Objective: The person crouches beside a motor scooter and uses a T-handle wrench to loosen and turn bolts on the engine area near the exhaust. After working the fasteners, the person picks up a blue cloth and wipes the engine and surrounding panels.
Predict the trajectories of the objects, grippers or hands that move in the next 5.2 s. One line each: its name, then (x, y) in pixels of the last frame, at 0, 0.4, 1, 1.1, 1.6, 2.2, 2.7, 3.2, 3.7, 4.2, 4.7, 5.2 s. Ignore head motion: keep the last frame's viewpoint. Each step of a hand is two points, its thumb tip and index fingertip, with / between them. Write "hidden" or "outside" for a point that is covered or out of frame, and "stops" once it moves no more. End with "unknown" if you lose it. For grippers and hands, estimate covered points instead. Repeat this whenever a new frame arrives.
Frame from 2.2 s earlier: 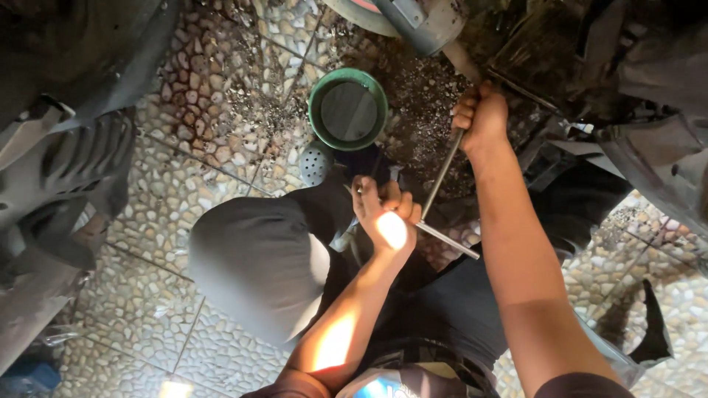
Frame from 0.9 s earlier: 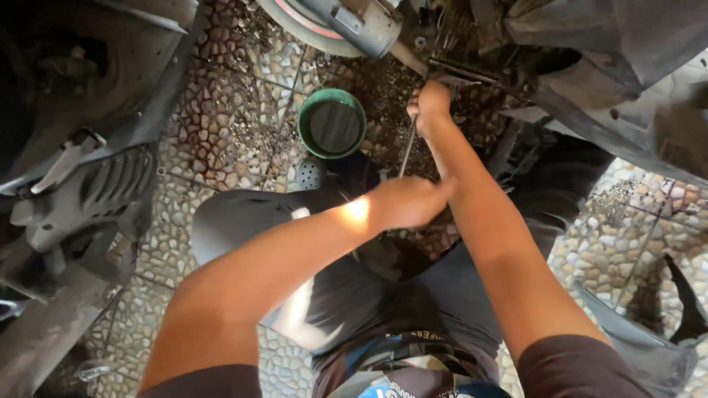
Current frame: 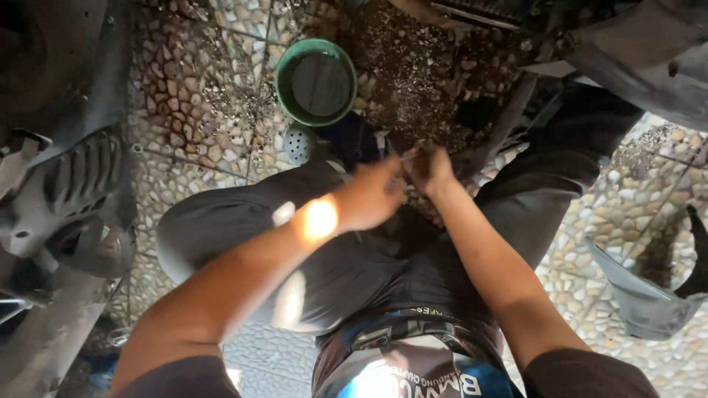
metal T-handle wrench: (410, 158) (440, 192) (415, 201) (414, 194) (421, 186) (418, 183) (422, 155) (407, 175) (405, 163) (401, 77) (385, 8) outside
left hand: (403, 187)/(401, 174) (446, 173)/(443, 173) (344, 125)/(343, 121) (343, 124)/(341, 118) (352, 123)/(343, 123) (375, 110)/(370, 104) (371, 46)/(366, 35) (365, 22)/(364, 9) (378, 9)/(385, 6) outside outside outside
right hand: (424, 145)/(416, 149) (416, 162)/(410, 164) (444, 186)/(417, 190) (453, 189)/(419, 190) (461, 189)/(429, 194) (450, 193)/(421, 215) (435, 267)/(425, 256) (423, 303)/(420, 272) (421, 299)/(419, 266) (366, 204)/(385, 201) (333, 97)/(333, 94) (338, 35)/(344, 21)

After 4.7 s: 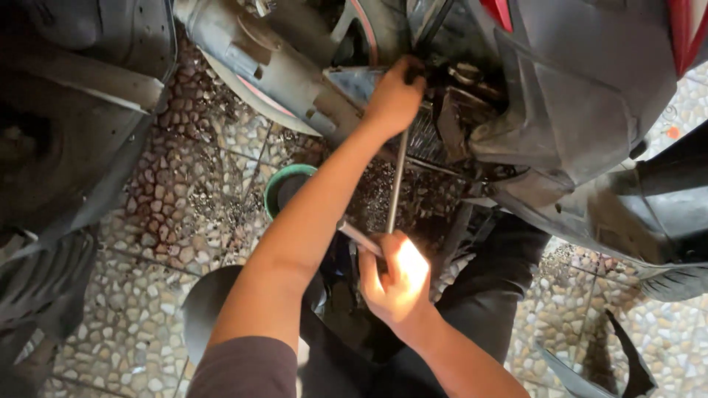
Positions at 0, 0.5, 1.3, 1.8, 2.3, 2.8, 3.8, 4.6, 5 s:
metal T-handle wrench: (397, 182) (415, 167) (421, 125) (416, 141) (397, 154) (409, 154) (422, 167) (428, 169) (424, 161)
left hand: (420, 77)/(418, 64) (444, 73)/(440, 57) (437, 66)/(431, 64) (440, 70)/(436, 66) (434, 69)/(428, 68) (440, 72)/(432, 74) (434, 78)/(441, 66) (418, 78)/(425, 67) (426, 92)/(430, 65)
right hand: (369, 245)/(372, 245) (384, 211)/(390, 204) (411, 158)/(414, 167) (402, 181)/(400, 191) (358, 205)/(366, 207) (390, 196)/(386, 198) (389, 226)/(402, 224) (394, 235)/(417, 237) (389, 240)/(411, 241)

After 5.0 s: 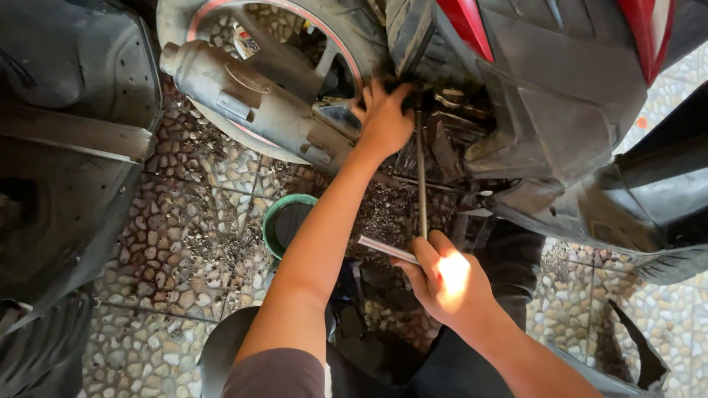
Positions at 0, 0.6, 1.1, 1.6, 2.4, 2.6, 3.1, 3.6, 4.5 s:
metal T-handle wrench: (421, 182) (418, 185) (410, 187) (426, 173) (405, 230) (398, 216) (421, 202) (388, 173) (377, 195)
left hand: (410, 111)/(411, 85) (409, 107)/(417, 87) (408, 107)/(417, 86) (408, 107)/(416, 85) (342, 205)/(366, 240) (374, 218)/(355, 197) (426, 208)/(460, 181) (430, 240)/(455, 232) (360, 257)/(315, 261)
right hand: (399, 263)/(421, 261) (389, 266)/(411, 263) (376, 265)/(398, 263) (408, 241)/(421, 239) (425, 204)/(387, 196) (414, 208)/(383, 186) (421, 209)/(398, 225) (362, 140)/(358, 155) (385, 130)/(384, 150)

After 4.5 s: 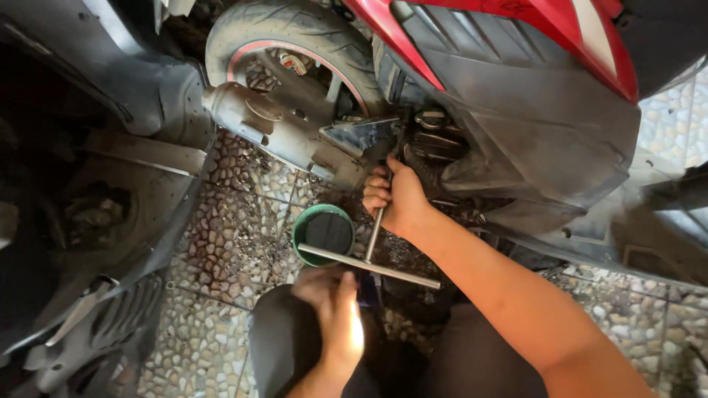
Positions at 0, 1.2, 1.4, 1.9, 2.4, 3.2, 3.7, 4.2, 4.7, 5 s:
left hand: (352, 271)/(312, 271) (360, 280)/(340, 291) (338, 274)/(350, 295) (351, 281)/(317, 285) (378, 317)/(386, 273) (375, 284)/(313, 258) (362, 273)/(321, 252) (375, 270)/(359, 259) (351, 286)/(356, 251) (381, 277)/(375, 256)
right hand: (389, 155)/(385, 174) (379, 157)/(387, 173) (378, 157)/(388, 173) (378, 156)/(387, 169) (380, 157)/(388, 169) (385, 154)/(388, 165) (378, 162)/(383, 171) stops

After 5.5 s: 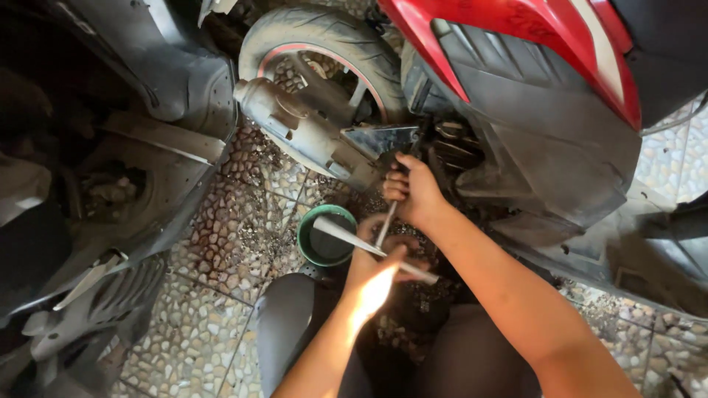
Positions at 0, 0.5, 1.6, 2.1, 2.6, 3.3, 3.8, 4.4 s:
metal T-handle wrench: (391, 212) (387, 209) (399, 202) (384, 210) (405, 203) (402, 215) (394, 221) (402, 203)
left hand: (393, 242)/(385, 213) (375, 254)/(338, 234) (381, 242)/(365, 228) (362, 234)/(371, 238) (384, 218)/(361, 201) (393, 241)/(390, 220) (354, 258)/(394, 259) (396, 254)/(411, 233)
right hand: (398, 157)/(400, 169) (393, 163)/(401, 173) (389, 158)/(396, 168) (385, 163)/(393, 170) (392, 160)/(400, 173) (390, 167)/(395, 170) stops

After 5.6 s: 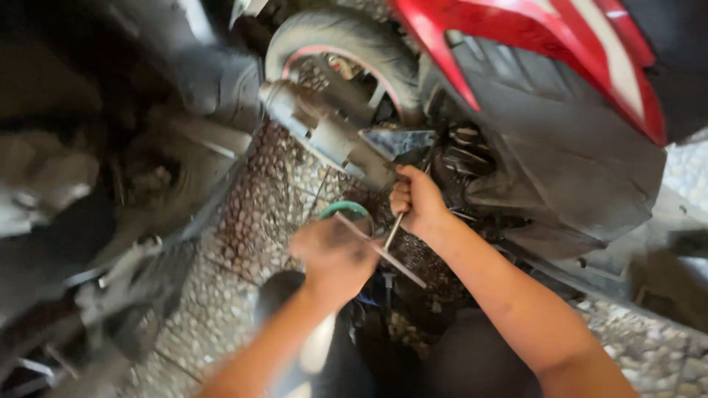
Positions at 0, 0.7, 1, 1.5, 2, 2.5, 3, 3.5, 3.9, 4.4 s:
left hand: (379, 243)/(368, 231) (382, 254)/(394, 234) (393, 270)/(391, 221) (380, 237)/(390, 245) (386, 250)/(393, 237) (403, 249)/(405, 239) (394, 250)/(402, 227) (372, 285)/(382, 304) (380, 230)/(380, 230) (416, 262)/(442, 246)

